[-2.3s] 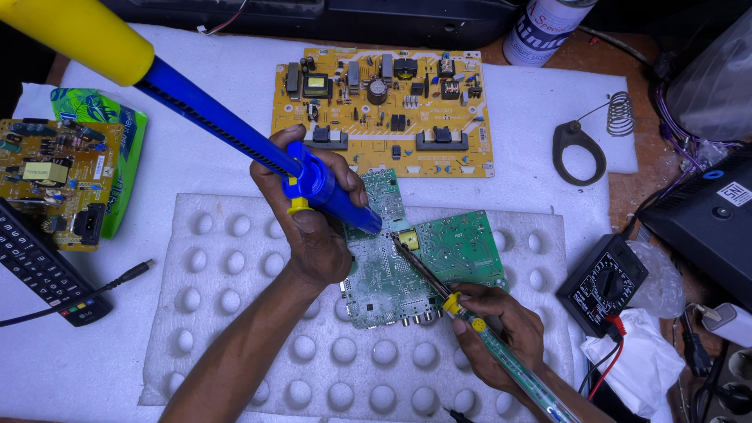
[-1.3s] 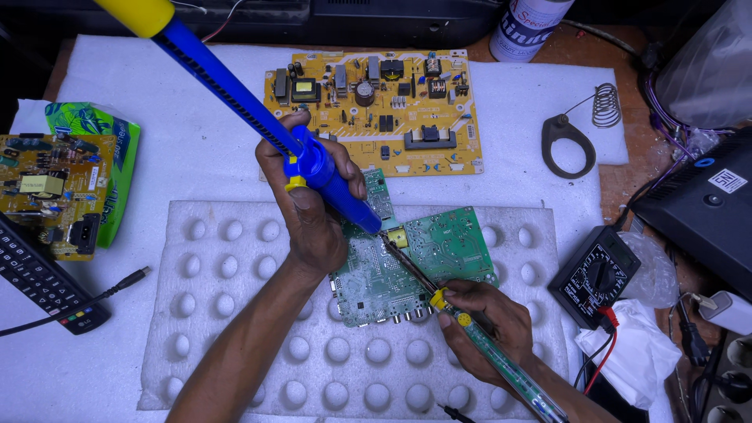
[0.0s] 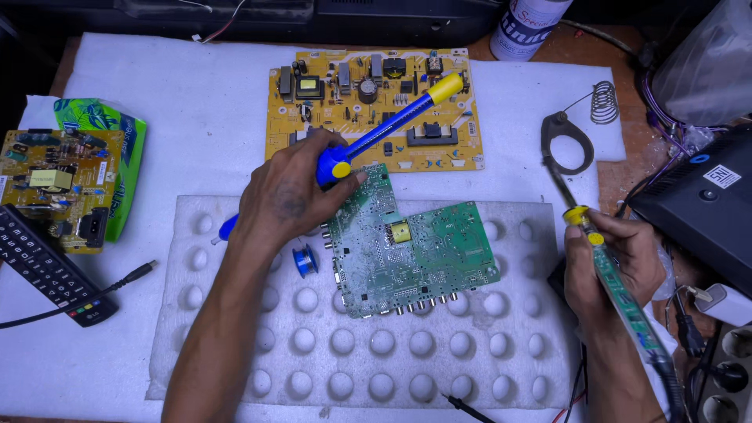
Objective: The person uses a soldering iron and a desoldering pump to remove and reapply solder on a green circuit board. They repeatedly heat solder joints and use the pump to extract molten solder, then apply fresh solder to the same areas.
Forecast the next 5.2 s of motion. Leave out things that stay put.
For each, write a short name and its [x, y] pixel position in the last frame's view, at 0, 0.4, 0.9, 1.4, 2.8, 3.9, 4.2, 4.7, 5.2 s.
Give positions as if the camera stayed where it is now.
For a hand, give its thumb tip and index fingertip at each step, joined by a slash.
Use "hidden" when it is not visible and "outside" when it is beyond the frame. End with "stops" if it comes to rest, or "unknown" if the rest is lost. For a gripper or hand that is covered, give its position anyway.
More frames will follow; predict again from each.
blue and yellow desoldering pump: [336, 163] [328, 171] [428, 308] [416, 327] [258, 158] [257, 157] [271, 157] [289, 159] [274, 228]
soldering iron with yellow collar: [587, 231] [590, 246] [590, 258] [521, 282] [473, 285] [473, 282] [473, 280] [473, 282] [536, 260]
left hand: [361, 178]/[341, 150] [345, 189]/[323, 164] [452, 285]/[453, 295] [475, 312]/[471, 325] [261, 191]/[278, 136] [252, 198]/[270, 132] [270, 199]/[287, 136] [290, 203]/[309, 141] [321, 286]/[306, 178]
right hand: [573, 229]/[594, 219] [578, 251]/[601, 232] [602, 277]/[599, 249] [526, 295]/[529, 271] [467, 285]/[472, 273] [469, 282]/[473, 270] [468, 280]/[473, 270] [469, 281]/[472, 270] [530, 265]/[538, 250]

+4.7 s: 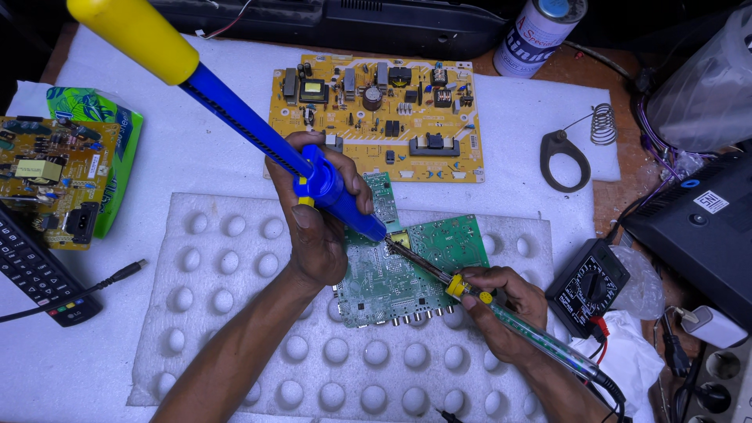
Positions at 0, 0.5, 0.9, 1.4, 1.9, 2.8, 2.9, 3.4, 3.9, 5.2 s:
blue and yellow desoldering pump: [302, 168] [281, 238] [337, 168] [339, 185] [339, 187] [338, 187] [338, 187] [339, 186] [413, 263] [385, 221]
soldering iron with yellow collar: [472, 296] [535, 277] [561, 253] [473, 307] [469, 305] [469, 303] [469, 303] [469, 305] [576, 281] [573, 269]
left hand: [303, 215]/[321, 149] [327, 300]/[315, 186] [356, 193]/[341, 157] [368, 217]/[347, 175] [368, 217]/[348, 177] [368, 217]/[347, 176] [367, 216]/[347, 176] [367, 214]/[345, 173] [406, 229]/[408, 234] [390, 189]/[438, 174]
right hand: [468, 296]/[472, 284] [530, 282]/[537, 267] [550, 256]/[567, 243] [467, 311]/[470, 295] [462, 308]/[466, 292] [463, 306]/[466, 290] [463, 306]/[466, 290] [467, 309]/[471, 294] [579, 298]/[600, 279] [578, 279]/[594, 258]

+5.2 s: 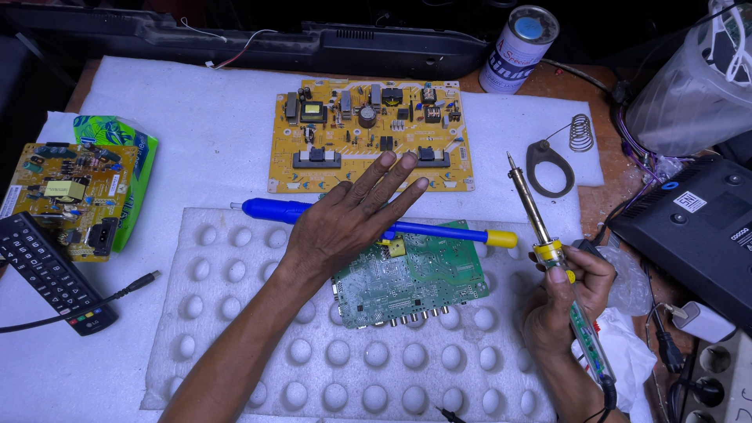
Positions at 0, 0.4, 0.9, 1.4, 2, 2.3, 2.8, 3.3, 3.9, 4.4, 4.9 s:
left hand: [380, 195]/[422, 180] [377, 192]/[423, 181] [385, 202]/[423, 183] [385, 201]/[422, 182] [383, 202]/[422, 182] [382, 201]/[420, 180] [380, 196]/[417, 178] [380, 196]/[416, 179] [381, 196]/[415, 176] [379, 194]/[417, 177] [338, 190]/[405, 165]

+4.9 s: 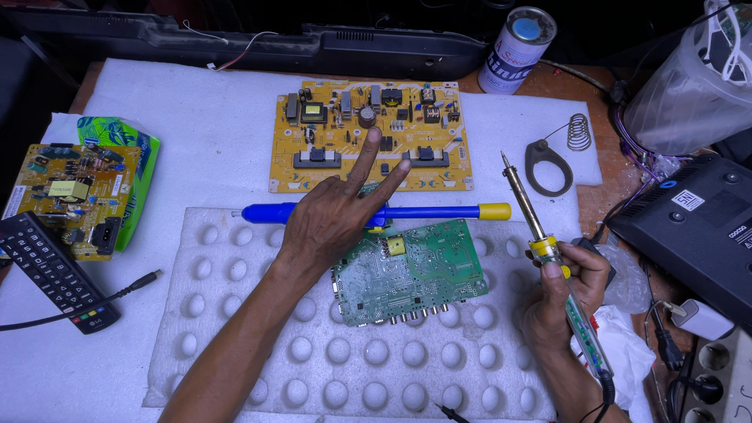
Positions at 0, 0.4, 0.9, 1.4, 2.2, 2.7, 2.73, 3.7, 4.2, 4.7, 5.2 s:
blue and yellow desoldering pump: [376, 214] [365, 207] [343, 190] [342, 192] [346, 195] stops
soldering iron with yellow collar: [550, 261] [552, 261] [546, 262] [471, 297] [460, 293] [455, 300] stops
left hand: [338, 190]/[404, 164] [332, 196]/[394, 157] [319, 191]/[362, 135] [311, 186]/[362, 136] [314, 189]/[371, 141] stops
right hand: [553, 270]/[569, 252] [555, 270]/[571, 252] [546, 270]/[561, 254] [466, 298]/[468, 285] [454, 296]/[457, 280] [447, 304]/[453, 288] [447, 305]/[453, 288] stops

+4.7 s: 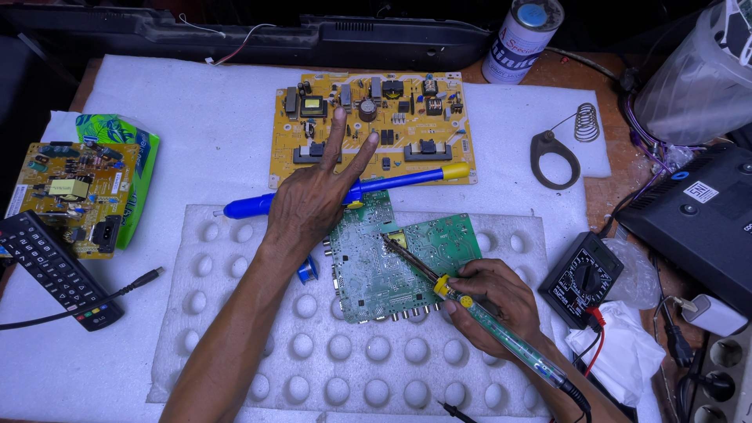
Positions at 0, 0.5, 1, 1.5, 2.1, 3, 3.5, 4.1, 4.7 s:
blue and yellow desoldering pump: [348, 190] [346, 190] [348, 190] [404, 263] [416, 324] [334, 204] [268, 165] [280, 171] [286, 173]
soldering iron with yellow collar: [456, 297] [456, 297] [473, 299] [579, 257] [536, 298] [532, 263] [461, 296] [456, 298] [432, 310]
left hand: [314, 181]/[374, 137] [314, 182]/[373, 137] [313, 182]/[374, 137] [404, 241]/[410, 236] [458, 307]/[458, 321] [349, 230]/[334, 190] [265, 192]/[271, 141] [286, 213]/[290, 148] [295, 218]/[299, 149]
right hand: [448, 304]/[454, 284] [447, 305]/[455, 285] [470, 301]/[474, 286] [594, 269]/[596, 249] [547, 315]/[549, 290] [526, 261]/[544, 251] [457, 299]/[464, 288] [448, 302]/[455, 288] [423, 312]/[429, 302]

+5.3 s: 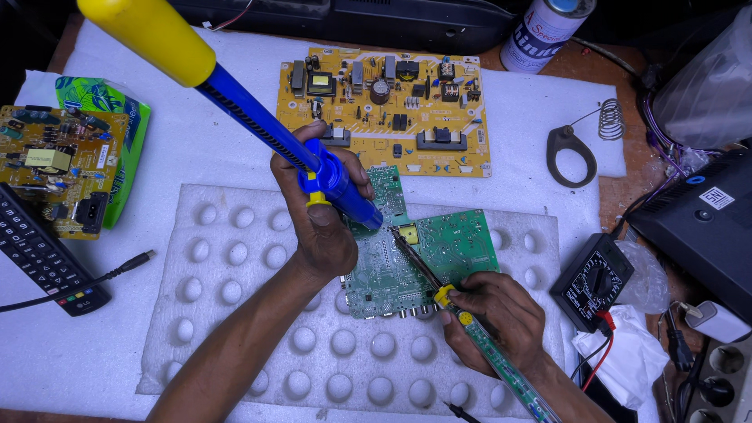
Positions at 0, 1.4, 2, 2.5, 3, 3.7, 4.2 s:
blue and yellow desoldering pump: [305, 161] [349, 139] [434, 210] [368, 187] [332, 194] [309, 185] [309, 185]
soldering iron with yellow collar: [456, 311] [458, 302] [481, 314] [525, 247] [513, 272] [505, 291] [501, 295]
left hand: [317, 211]/[320, 132] [348, 185]/[359, 107] [422, 256]/[433, 183] [391, 193]/[376, 161] [358, 220]/[330, 188] [356, 213]/[323, 171] [357, 214]/[324, 172]
right hand: [446, 314]/[457, 300] [448, 303]/[455, 291] [474, 313]/[478, 298] [523, 243]/[524, 231] [509, 270]/[514, 257] [497, 297]/[503, 279] [492, 300]/[495, 279]

